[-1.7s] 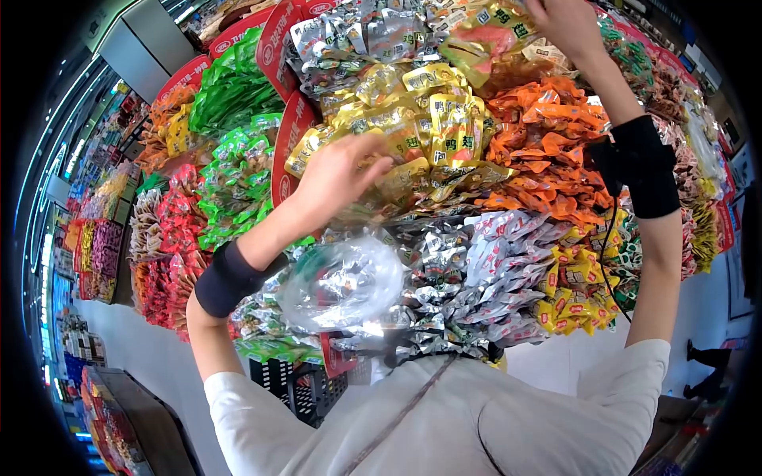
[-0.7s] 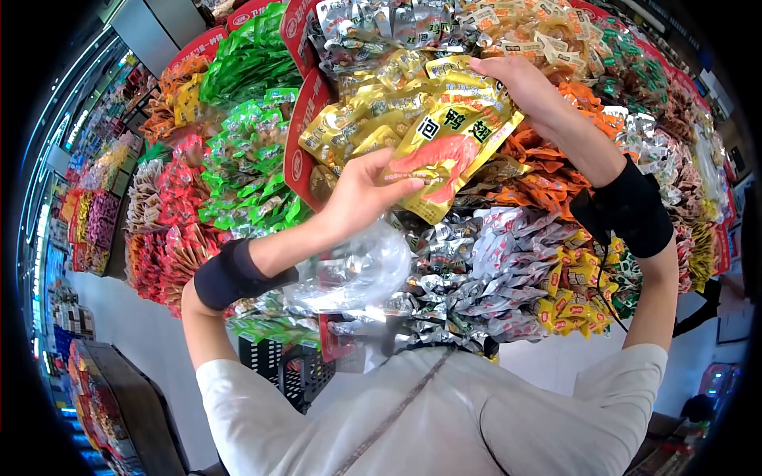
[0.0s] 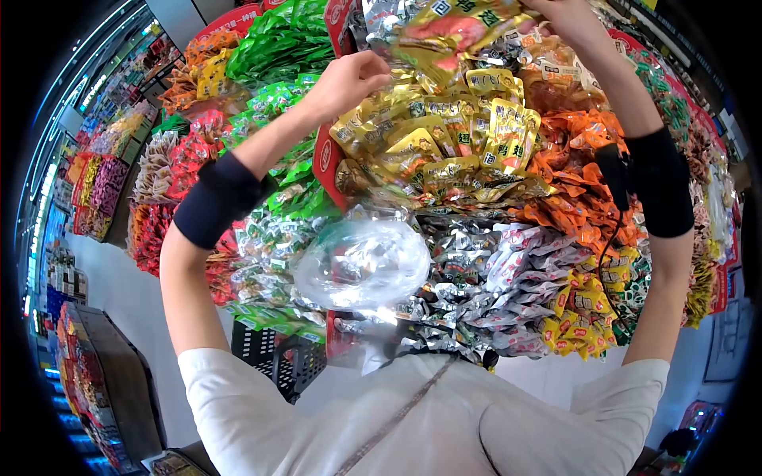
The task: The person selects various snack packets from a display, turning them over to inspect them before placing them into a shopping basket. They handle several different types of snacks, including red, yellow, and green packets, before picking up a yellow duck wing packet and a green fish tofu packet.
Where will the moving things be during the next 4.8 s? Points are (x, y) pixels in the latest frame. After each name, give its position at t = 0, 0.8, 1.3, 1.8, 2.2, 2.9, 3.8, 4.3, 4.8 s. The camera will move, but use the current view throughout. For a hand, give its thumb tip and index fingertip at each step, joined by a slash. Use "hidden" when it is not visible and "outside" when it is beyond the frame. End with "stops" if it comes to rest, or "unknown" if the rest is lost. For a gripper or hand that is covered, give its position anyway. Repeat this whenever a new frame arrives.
yellow duck wing packet: (458, 31) (404, 38) (382, 78) (380, 87) (380, 87) (380, 87) (380, 87) (380, 87) hidden
left hand: (384, 77)/(382, 70) (394, 101)/(396, 94) (384, 106)/(390, 97) (362, 110)/(374, 99) (358, 116)/(371, 106) (380, 24)/(380, 15) (426, 25)/(431, 5) (416, 68)/(412, 33) (391, 155)/(386, 95)
right hand: outside (415, 11)/(411, 11) (387, 70)/(391, 68) (439, 0)/(441, 3) (584, 61)/(575, 58) (599, 257)/(590, 241) (590, 297)/(583, 281) (557, 281)/(559, 251) (550, 305)/(526, 265)

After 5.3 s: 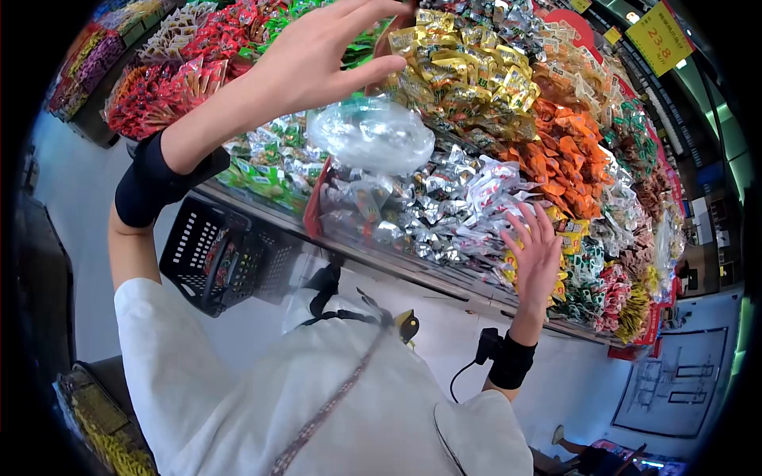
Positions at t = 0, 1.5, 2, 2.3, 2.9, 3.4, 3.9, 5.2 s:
left hand: (398, 65)/(407, 7) (120, 373)/(111, 362) (111, 363)/(106, 353) (99, 327)/(96, 318) (108, 264)/(106, 254) (127, 249)/(129, 239) (150, 248)/(152, 239) (173, 242)/(177, 234)
right hand: (565, 234)/(537, 205) (208, 329)/(207, 317) (164, 328)/(168, 321) (157, 289)/(161, 285) (152, 250)/(157, 246) (170, 264)/(175, 263) (203, 260)/(206, 260) (225, 271)/(234, 261)

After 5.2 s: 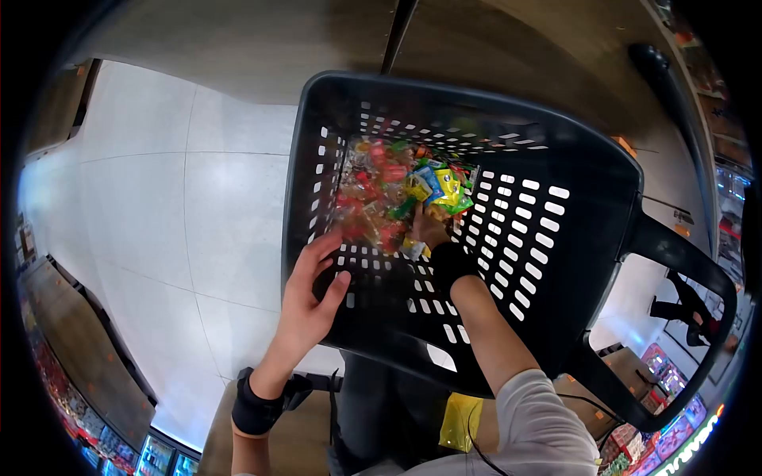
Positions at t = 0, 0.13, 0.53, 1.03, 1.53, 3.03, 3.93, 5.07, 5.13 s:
green and white fish tofu packet: hidden hidden (424, 198) (443, 271) hidden hidden hidden hidden hidden
left hand: (344, 276)/(339, 235) (343, 276)/(336, 234) (350, 291)/(343, 243) outside unknown
right hand: (409, 232)/(420, 205) (409, 223)/(420, 200) (423, 200)/(431, 195) (456, 290)/(449, 241) unknown

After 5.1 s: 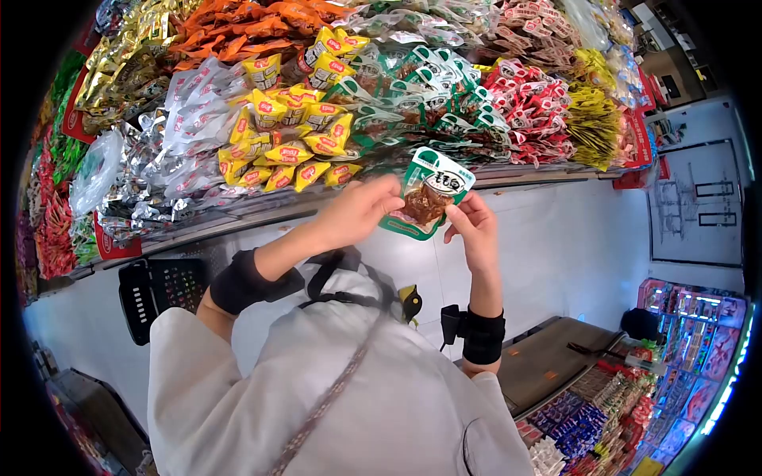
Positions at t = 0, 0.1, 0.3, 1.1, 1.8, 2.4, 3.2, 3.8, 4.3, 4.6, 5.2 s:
green and white fish tofu packet: (426, 194) (431, 187) (444, 184) (536, 98) (481, 72) (423, 76) (430, 93) (438, 89) stops
left hand: (401, 203)/(392, 202) (403, 195)/(396, 193) (420, 190)/(414, 187) (458, 85)/(464, 82) (399, 76)/(397, 72) (397, 84)/(395, 82) (395, 85)/(392, 81) (420, 87)/(420, 76) (424, 93)/(422, 80) (419, 76)/(421, 62) (413, 78)/(415, 67)
right hand: (449, 207)/(450, 201) (457, 198)/(460, 190) (472, 189)/(475, 185) (560, 106)/(555, 101) (502, 70)/(498, 68) (447, 83)/(447, 80) (447, 74)/(456, 77) (433, 64)/(431, 57) (410, 72)/(402, 66) (456, 55)/(455, 55) (453, 60)/(446, 54)

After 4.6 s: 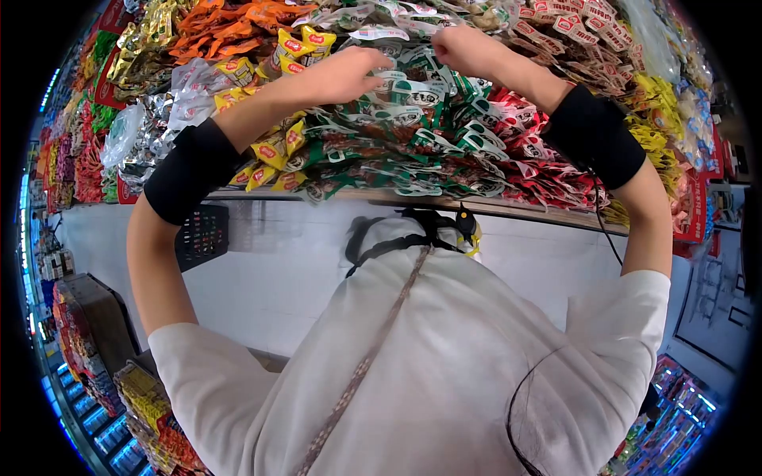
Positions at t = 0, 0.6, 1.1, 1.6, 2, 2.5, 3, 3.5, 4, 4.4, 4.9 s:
left hand: (379, 80)/(390, 63) (376, 83)/(385, 68) (373, 89)/(384, 72) (374, 89)/(385, 70) (373, 93)/(383, 71) (377, 91)/(385, 70) (378, 92)/(386, 69) (361, 78)/(362, 33) (322, 118)/(304, 79) (304, 137)/(285, 98) (240, 185)/(230, 143)
right hand: (444, 55)/(444, 53) (440, 60)/(434, 52) (404, 59)/(395, 54) (488, 108)/(487, 98) (488, 105)/(488, 93) (459, 111)/(468, 101) (460, 98)/(461, 90) (574, 103)/(562, 88) (573, 144)/(544, 124) (556, 128)/(520, 108) (498, 131)/(460, 110)

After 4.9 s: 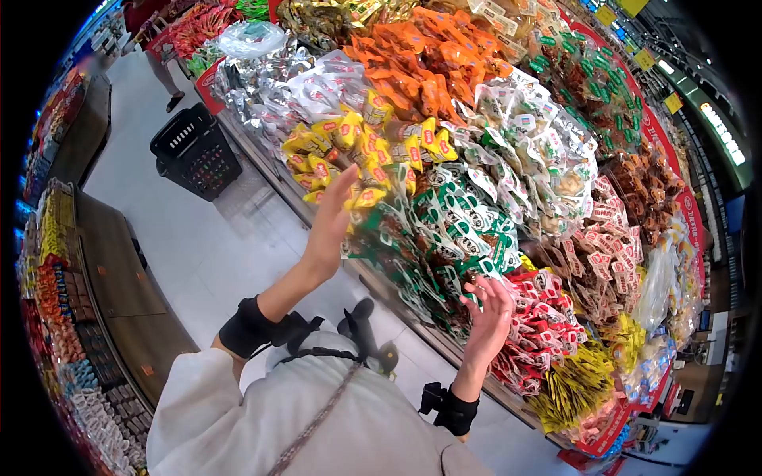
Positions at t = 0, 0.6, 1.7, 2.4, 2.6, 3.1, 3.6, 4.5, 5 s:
left hand: (344, 214)/(352, 171) (235, 270)/(233, 233) (184, 214)/(185, 195) (133, 180)/(131, 169) (114, 179)/(113, 170) (98, 170)/(98, 164) (107, 141)/(108, 136) (136, 105)/(140, 101) (143, 110)/(147, 105)
right hand: (510, 310)/(495, 280) (377, 328)/(369, 303) (251, 202)/(249, 204) (185, 155)/(185, 162) (154, 152)/(155, 159) (137, 143)/(139, 148) (146, 115)/(147, 118) (143, 106)/(144, 108) (135, 120)/(137, 121)

